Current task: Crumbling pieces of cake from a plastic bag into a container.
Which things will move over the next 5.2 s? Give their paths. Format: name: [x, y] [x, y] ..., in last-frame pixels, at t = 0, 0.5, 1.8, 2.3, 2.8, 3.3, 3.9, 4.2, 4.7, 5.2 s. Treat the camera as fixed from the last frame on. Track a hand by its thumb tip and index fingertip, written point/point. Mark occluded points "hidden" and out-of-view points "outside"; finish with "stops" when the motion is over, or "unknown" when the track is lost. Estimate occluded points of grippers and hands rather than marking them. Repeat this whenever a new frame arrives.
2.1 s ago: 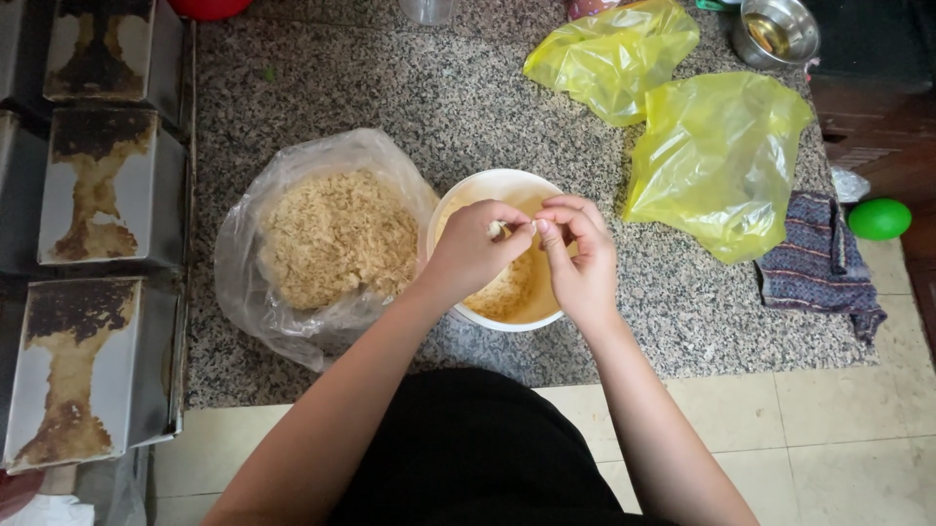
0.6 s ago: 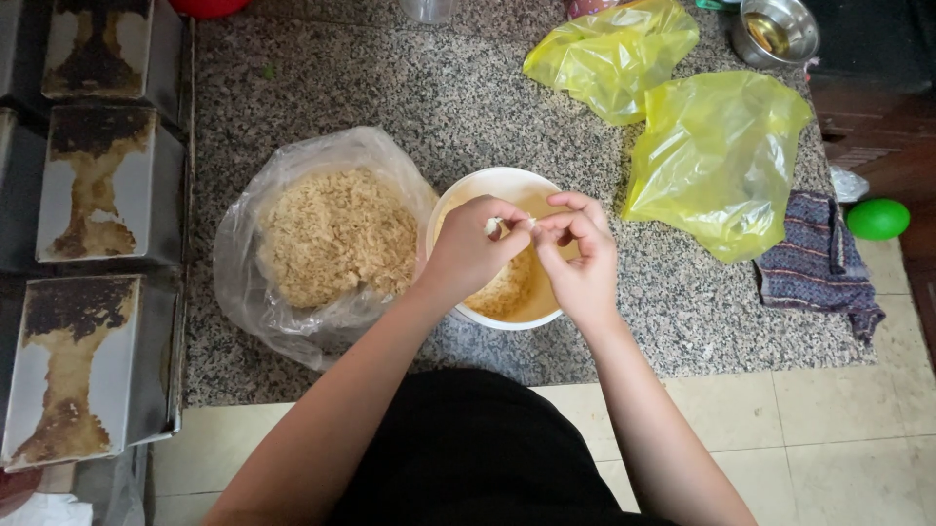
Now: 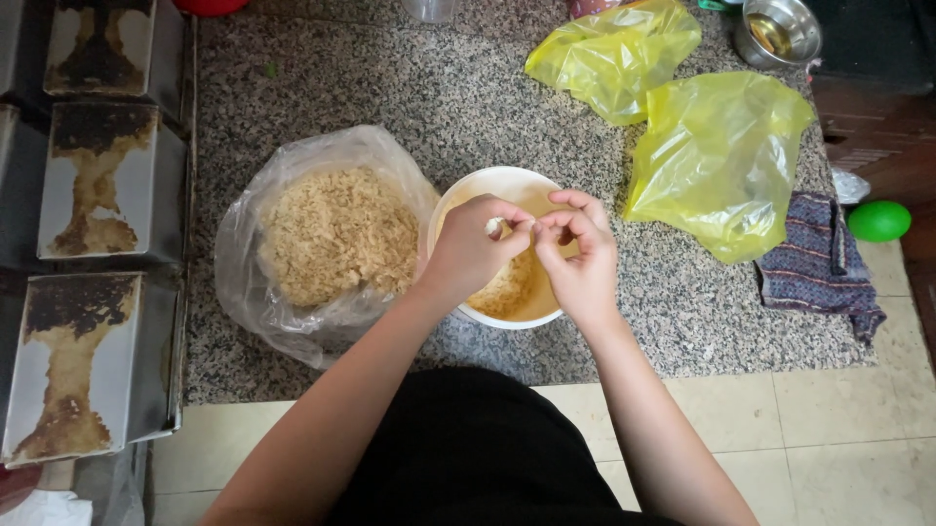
small pale piece of cake: [496, 225] [497, 224] [493, 218] [498, 214] [504, 224] [510, 235] [510, 210] [508, 217] [504, 226] [502, 225]
left hand: [531, 229]/[525, 222] [535, 224]/[526, 217] [521, 214]/[520, 211] [518, 210]/[523, 200] [524, 206]/[524, 189] [505, 196]/[512, 169] [514, 216]/[527, 196] [519, 220]/[535, 207] [534, 228]/[531, 224] [536, 228]/[530, 223]
right hand: [538, 225]/[539, 227] [550, 214]/[544, 224] [556, 217]/[559, 213] [551, 223]/[544, 206] [568, 213]/[544, 234] [525, 234]/[520, 220] [565, 222]/[555, 224] [556, 222]/[551, 225] [546, 222]/[545, 227] [542, 223]/[541, 226]

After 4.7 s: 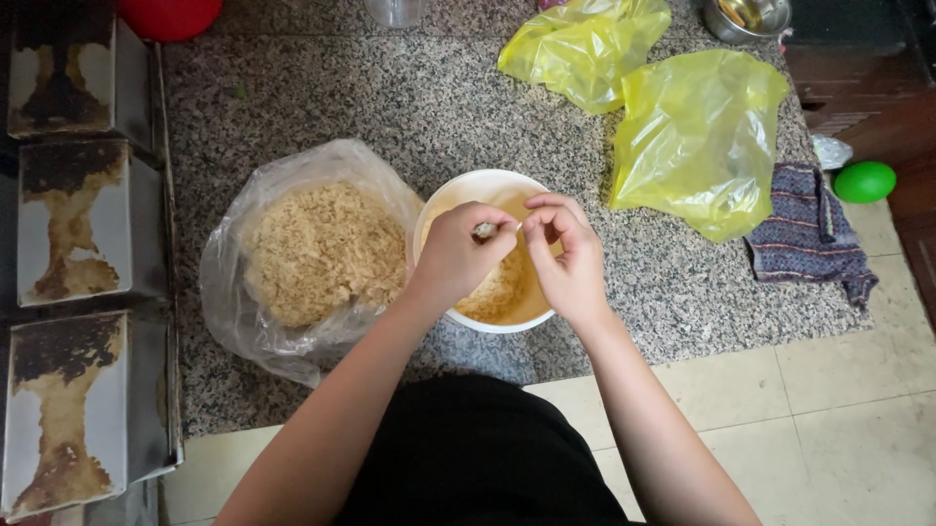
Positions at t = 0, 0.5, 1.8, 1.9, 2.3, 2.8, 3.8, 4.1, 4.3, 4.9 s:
small pale piece of cake: [486, 229] [483, 228] [494, 219] [498, 220] [501, 225] [506, 223] stops
left hand: [516, 228]/[513, 224] [517, 228]/[511, 223] [480, 209]/[504, 192] [488, 221]/[505, 190] [499, 223]/[510, 187] [499, 229]/[510, 187] [514, 225]/[509, 219] [511, 220]/[504, 214] [512, 225]/[506, 221] [516, 232]/[508, 229]
right hand: [527, 222]/[526, 227] [523, 223]/[522, 225] [528, 221]/[526, 206] [521, 224]/[522, 208] [519, 229]/[519, 224] [521, 227]/[524, 224] [519, 223]/[522, 222] [522, 225]/[523, 225] stops

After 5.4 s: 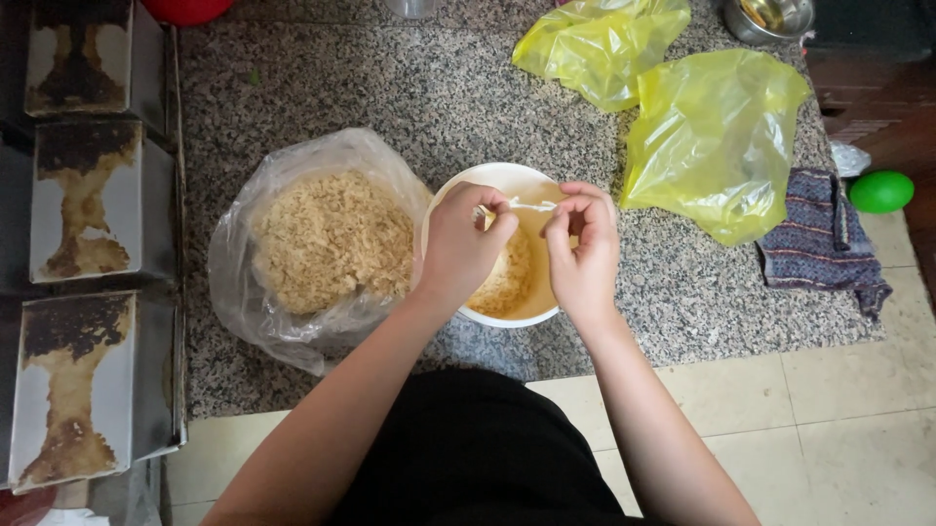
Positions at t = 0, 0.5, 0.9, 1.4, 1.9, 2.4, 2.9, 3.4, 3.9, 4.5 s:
small pale piece of cake: [519, 206] [491, 224] [502, 227] [516, 217] [527, 221] [521, 217] [504, 210] [526, 218] [527, 215] [525, 209]
left hand: [515, 214]/[508, 213] [513, 224]/[517, 195] [510, 240]/[515, 190] [512, 217]/[518, 195] [517, 219]/[522, 197] [513, 219]/[519, 196] [507, 210]/[520, 195] [526, 229]/[521, 224] [527, 225]/[520, 218] [516, 217]/[514, 217]
right hand: [560, 209]/[557, 214] [547, 214]/[537, 208] [511, 228]/[515, 211] [540, 219]/[535, 216] [537, 222]/[536, 219] [538, 220]/[538, 215] [553, 212]/[548, 211] [539, 212]/[536, 210] [530, 221]/[533, 220] [551, 214]/[550, 213]

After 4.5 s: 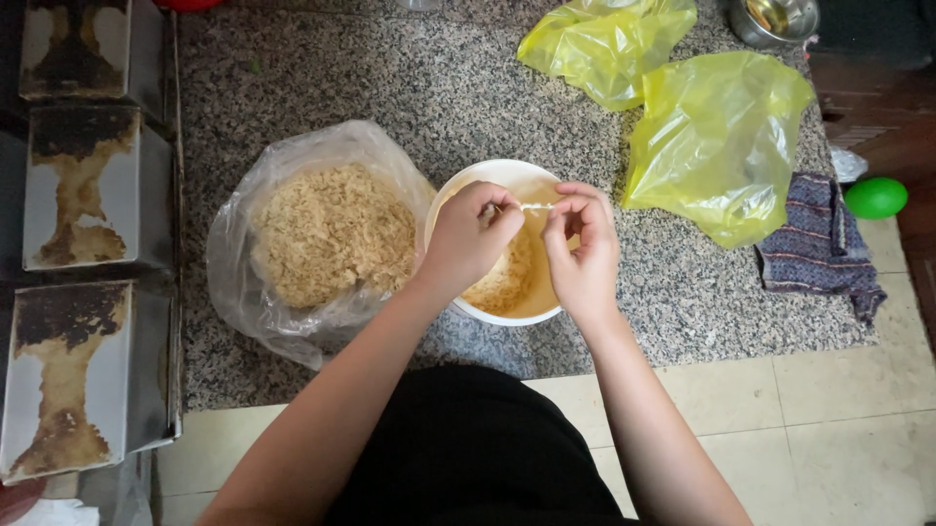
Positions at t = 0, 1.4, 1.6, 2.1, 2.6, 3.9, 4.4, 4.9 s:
small pale piece of cake: [529, 206] [501, 222] [500, 223] [518, 212] [522, 206] [515, 209] [527, 212] [530, 210]
left hand: [521, 214]/[518, 214] [512, 234]/[519, 182] [511, 233]/[518, 177] [524, 223]/[524, 178] [521, 214]/[520, 186] [513, 210]/[522, 190] [524, 217]/[523, 211] [527, 216]/[525, 209]
right hand: [555, 212]/[554, 211] [519, 225]/[514, 214] [514, 226]/[510, 216] [531, 216]/[531, 222] [548, 210]/[548, 200] [552, 208]/[546, 208] [535, 213]/[536, 212] [538, 214]/[536, 212]

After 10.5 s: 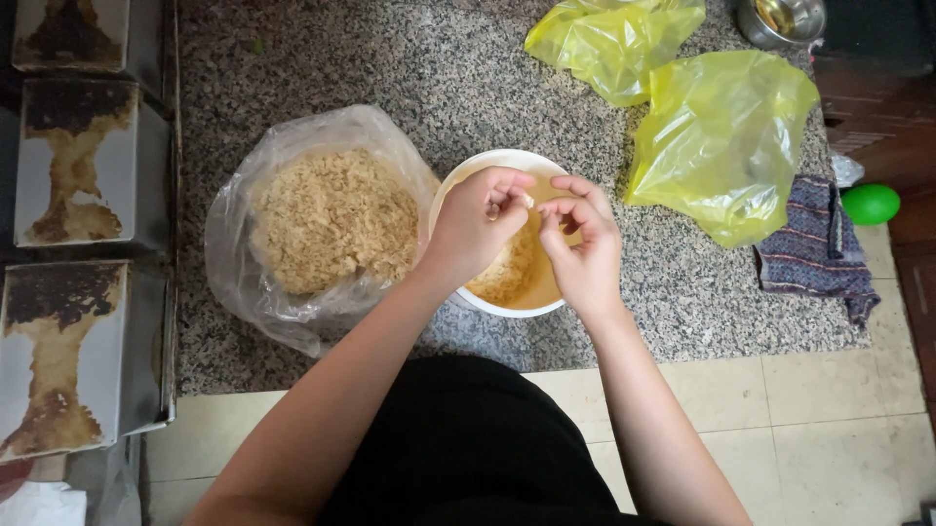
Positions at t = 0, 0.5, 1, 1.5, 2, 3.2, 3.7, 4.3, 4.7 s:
left hand: [523, 203]/[530, 183] [521, 200]/[529, 183] [534, 208]/[536, 198] [529, 197]/[527, 192] [533, 209]/[526, 203] [515, 199]/[535, 189] [534, 212]/[547, 185] [426, 202]/[437, 200] [351, 277]/[360, 261]
right hand: [545, 213]/[541, 213] [544, 213]/[545, 213] [547, 210]/[544, 210] [547, 211]/[547, 214] [542, 210]/[541, 212] [565, 204]/[548, 195] [581, 199]/[559, 218] [553, 200]/[547, 213] [549, 204]/[544, 211]

